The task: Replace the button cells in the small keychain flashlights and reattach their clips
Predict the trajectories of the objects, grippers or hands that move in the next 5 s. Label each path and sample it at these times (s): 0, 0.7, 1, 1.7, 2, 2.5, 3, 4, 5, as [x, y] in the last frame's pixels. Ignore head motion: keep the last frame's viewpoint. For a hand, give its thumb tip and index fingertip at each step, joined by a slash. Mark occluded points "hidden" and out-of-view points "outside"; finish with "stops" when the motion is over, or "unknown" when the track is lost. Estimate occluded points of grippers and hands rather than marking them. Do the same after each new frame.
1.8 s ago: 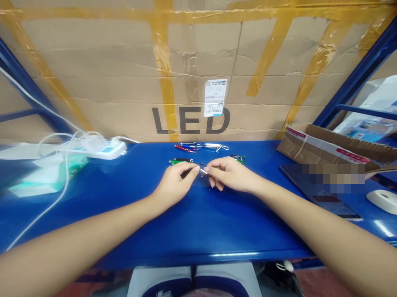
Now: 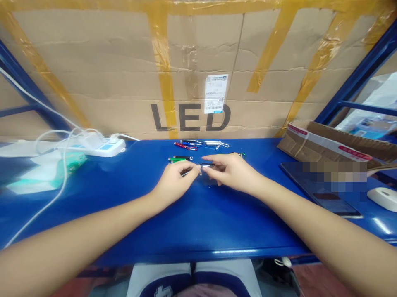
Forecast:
black keychain flashlight: [187, 171] [187, 173] [187, 173] [189, 174] [190, 174] [190, 175] [190, 174] [192, 174] [181, 180]
black carabiner clip: [208, 167] [203, 170] [204, 170] [206, 171] [208, 170] [209, 170] [207, 170] [210, 168] [238, 168]
left hand: [200, 166]/[201, 174] [200, 169]/[200, 176] [200, 170]/[202, 175] [202, 171]/[202, 177] [202, 172]/[203, 177] [202, 172]/[203, 177] [202, 172]/[203, 178] [203, 174]/[203, 178] [185, 182]/[187, 182]
right hand: [204, 170]/[199, 162] [198, 179]/[207, 183] [197, 180]/[210, 186] [202, 177]/[214, 186] [206, 179]/[214, 187] [208, 178]/[216, 184] [205, 177]/[214, 187] [207, 172]/[215, 183] [235, 167]/[252, 172]

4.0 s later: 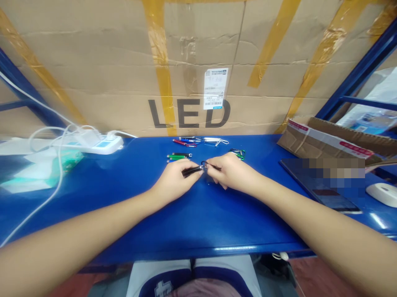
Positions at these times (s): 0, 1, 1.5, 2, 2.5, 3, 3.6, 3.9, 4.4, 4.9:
black keychain flashlight: [191, 171] [180, 178] [177, 163] stops
black carabiner clip: [209, 165] [238, 164] stops
silver keychain flashlight: [212, 140] [212, 140] [212, 140] [211, 140] [193, 167] [198, 175] [186, 169] [185, 170] hidden hidden
silver carabiner clip: [218, 144] [218, 144] [217, 141] [215, 129] [198, 156] [209, 179] [199, 161] [202, 163] [202, 175] [200, 176]
left hand: [202, 171]/[202, 175] [184, 180]/[186, 180] [183, 165]/[183, 162] [185, 163]/[185, 160] [200, 170]/[202, 170] [204, 181]/[210, 169] [198, 164]/[198, 168] [199, 165]/[199, 171] [196, 175]/[197, 183] [199, 172]/[196, 183]
right hand: [206, 169]/[214, 180] [234, 164]/[251, 169] [224, 150]/[216, 142] [215, 128]/[215, 131] [203, 151]/[205, 155] [199, 167]/[211, 179] [203, 162]/[210, 174] [201, 167]/[207, 173] [201, 181]/[213, 184] [202, 183]/[211, 187]

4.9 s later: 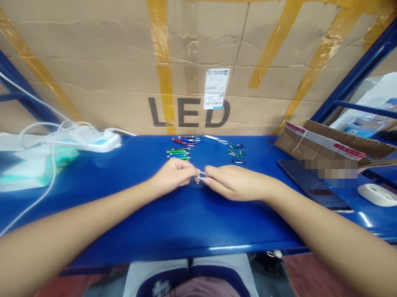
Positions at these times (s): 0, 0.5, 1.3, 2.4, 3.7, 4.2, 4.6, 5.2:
silver keychain flashlight: hidden hidden [193, 184] [196, 186] [201, 187] [199, 191] [185, 166] [182, 163]
silver carabiner clip: [203, 175] [203, 174] [205, 165] [204, 164] [203, 165] [205, 159] [222, 167] [238, 164]
left hand: [200, 172]/[197, 182] [200, 168]/[197, 183] [211, 172]/[207, 173] [209, 173]/[204, 175] [210, 174]/[205, 175] [216, 186]/[210, 182] [193, 168]/[194, 167] [192, 156]/[196, 149]
right hand: [203, 182]/[212, 186] [204, 180]/[212, 184] [205, 170]/[211, 172] [204, 170]/[211, 175] [204, 164]/[210, 175] [206, 159]/[212, 170] [221, 164]/[226, 174] [237, 164]/[250, 168]

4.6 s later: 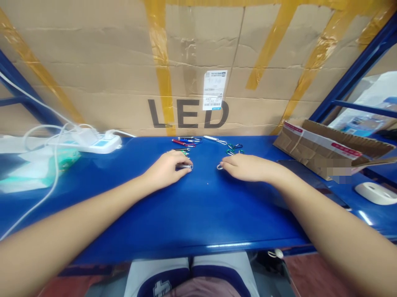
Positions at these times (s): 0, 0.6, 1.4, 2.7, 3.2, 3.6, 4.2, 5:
silver carabiner clip: [221, 167] [237, 164] [238, 164] hidden hidden hidden hidden hidden
silver flashlight with carabiner: [215, 139] [215, 139] [210, 138] [245, 165] hidden hidden hidden hidden
red keychain flashlight: [179, 142] hidden hidden hidden hidden [206, 170] [203, 172] hidden
red carabiner clip: [190, 145] hidden hidden hidden hidden [212, 165] [210, 163] [202, 167]
black keychain flashlight: [185, 138] hidden hidden hidden [215, 162] [216, 163] stops
blue flashlight with carabiner: [192, 141] [192, 141] [191, 139] [223, 158] [227, 157] hidden hidden hidden
left hand: [191, 168]/[193, 167] [191, 156]/[195, 150] [186, 145]/[190, 140] [214, 162]/[216, 158] [211, 168]/[214, 160] [205, 174]/[202, 175] [207, 168]/[205, 174] [195, 163]/[195, 168]
right hand: [219, 165]/[224, 174] [235, 164]/[248, 168] [209, 141]/[210, 136] [247, 169]/[251, 167] [230, 162]/[221, 154] [220, 162]/[215, 164] [221, 160]/[205, 154] [202, 169]/[204, 172]

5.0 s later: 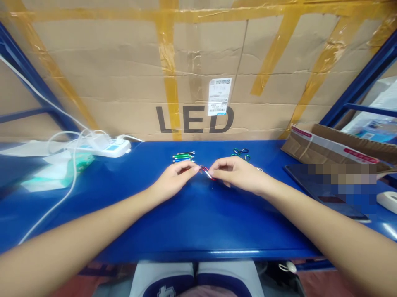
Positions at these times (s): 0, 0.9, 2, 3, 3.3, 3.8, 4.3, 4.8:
red keychain flashlight: hidden [193, 181] hidden hidden hidden hidden hidden [186, 171]
red carabiner clip: [207, 172] [206, 172] [205, 171] [206, 179] [207, 179] [205, 174] [206, 168] [239, 152]
left hand: [200, 167]/[200, 172] [206, 180]/[208, 182] [205, 166]/[202, 170] [203, 171]/[196, 188] [202, 173]/[200, 189] [205, 176]/[203, 183] [212, 178]/[206, 186] [194, 175]/[197, 171]
right hand: [207, 173]/[209, 177] [205, 175]/[207, 169] [205, 175]/[218, 182] [206, 185]/[215, 189] [208, 186]/[215, 190] [207, 179]/[212, 182] [208, 172]/[211, 174] [238, 152]/[243, 158]

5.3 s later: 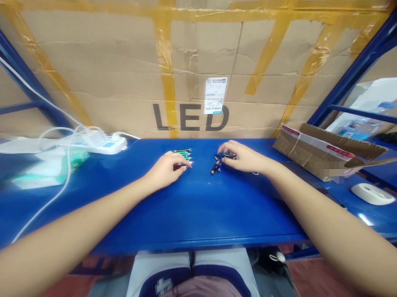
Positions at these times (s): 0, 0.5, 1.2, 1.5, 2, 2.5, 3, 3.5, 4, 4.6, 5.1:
black keychain flashlight: [215, 168] [213, 169] [192, 173] [191, 175] [192, 172] hidden hidden hidden hidden [185, 174] [190, 177]
black carabiner clip: [218, 158] [214, 163] [207, 171] [206, 172] [204, 164] [202, 166] [202, 164] [204, 166] [203, 167] [203, 169] [221, 151]
left hand: [187, 167]/[192, 167] [195, 172]/[199, 171] [193, 177]/[191, 176] [198, 177]/[198, 175] [201, 173]/[200, 177] [198, 166]/[197, 175] [198, 165]/[199, 167] [199, 166]/[202, 162] [200, 167]/[203, 170] [203, 174]/[204, 166] [199, 179]/[202, 174]
right hand: [226, 159]/[221, 155] [217, 170]/[210, 172] [212, 173]/[208, 171] [206, 173]/[206, 173] [205, 158]/[204, 159] [202, 169]/[196, 161] [202, 169]/[208, 176] [202, 172]/[211, 179] [203, 173]/[211, 180] [203, 173]/[210, 180] [219, 150]/[223, 161]

